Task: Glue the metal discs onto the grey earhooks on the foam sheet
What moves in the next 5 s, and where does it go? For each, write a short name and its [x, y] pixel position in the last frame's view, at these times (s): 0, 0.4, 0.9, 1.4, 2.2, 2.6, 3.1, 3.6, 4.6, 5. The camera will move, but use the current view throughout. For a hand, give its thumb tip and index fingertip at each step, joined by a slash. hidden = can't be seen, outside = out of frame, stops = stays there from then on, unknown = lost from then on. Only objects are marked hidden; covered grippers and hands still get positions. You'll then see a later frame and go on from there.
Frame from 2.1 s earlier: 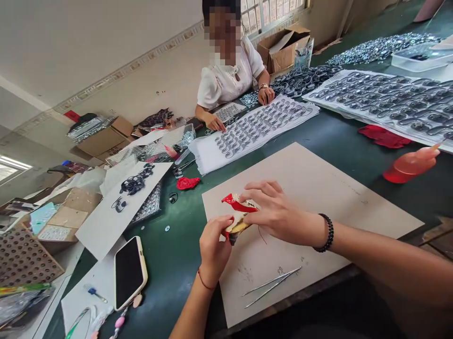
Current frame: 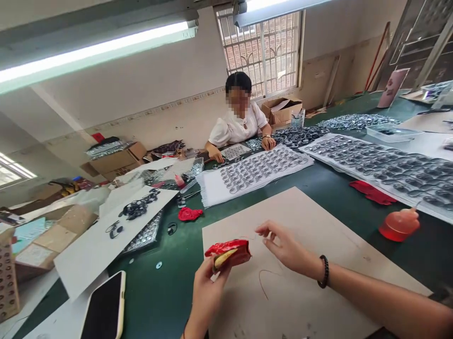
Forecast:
red snack packet: [229, 253] [243, 259] [238, 265] [240, 266] stops
left hand: [229, 263]/[227, 255] [240, 271]/[237, 268] [248, 275]/[250, 268] [249, 281]/[248, 270] stops
right hand: [264, 240]/[256, 234] [258, 270]/[250, 267] [258, 271]/[259, 274] [259, 275]/[257, 276] [259, 276]/[252, 275] stops

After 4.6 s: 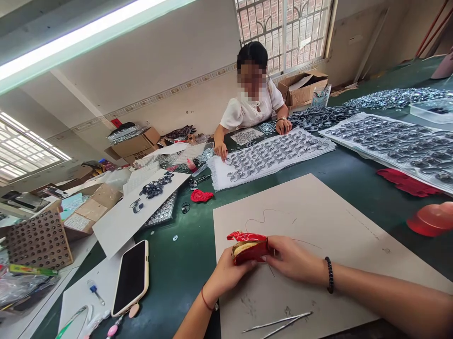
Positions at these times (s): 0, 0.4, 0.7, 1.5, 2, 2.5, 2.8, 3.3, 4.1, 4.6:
left hand: [256, 263]/[258, 251] [256, 261]/[257, 251] [257, 262]/[258, 250] [257, 262]/[257, 250] [257, 261]/[258, 249] [256, 262]/[258, 248] [256, 263]/[259, 250] [256, 260]/[259, 243] [249, 257]/[250, 243] [256, 270]/[257, 253]
right hand: [266, 257]/[258, 254] [265, 256]/[256, 254] [266, 257]/[255, 254] [266, 257]/[258, 254] [265, 257]/[256, 253] [266, 257]/[259, 255] [266, 257]/[260, 256] [265, 254]/[264, 252] [268, 254]/[262, 252] [264, 268]/[260, 261]

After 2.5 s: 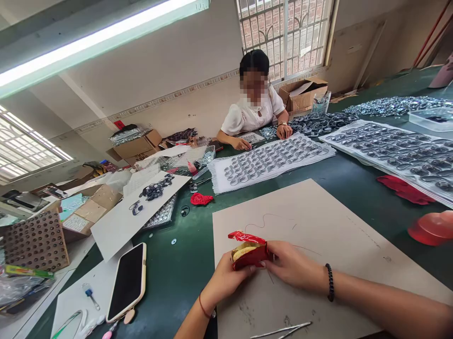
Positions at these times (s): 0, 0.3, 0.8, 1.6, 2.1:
left hand: [255, 268]/[258, 254] [255, 269]/[258, 256] [256, 266]/[258, 249] [249, 263]/[250, 249] [255, 277]/[256, 260]
right hand: [265, 263]/[259, 262] [265, 263]/[260, 262] [265, 261]/[263, 258] [268, 261]/[262, 259] [263, 275]/[259, 268]

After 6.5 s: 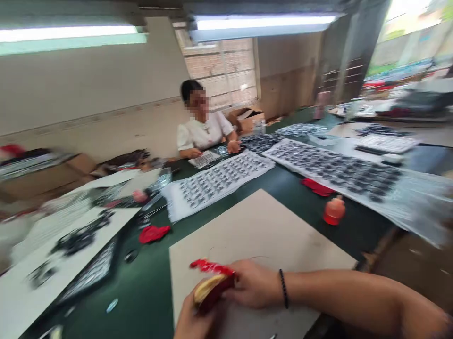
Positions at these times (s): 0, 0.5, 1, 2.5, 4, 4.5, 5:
red snack packet: [214, 286] [232, 257] [227, 270] outside outside outside outside
right hand: [224, 300]/[218, 288] [236, 264]/[248, 273] [232, 282]/[240, 284] [108, 336]/[115, 338] [122, 332]/[124, 326] [139, 320]/[137, 306] [137, 320]/[136, 305]

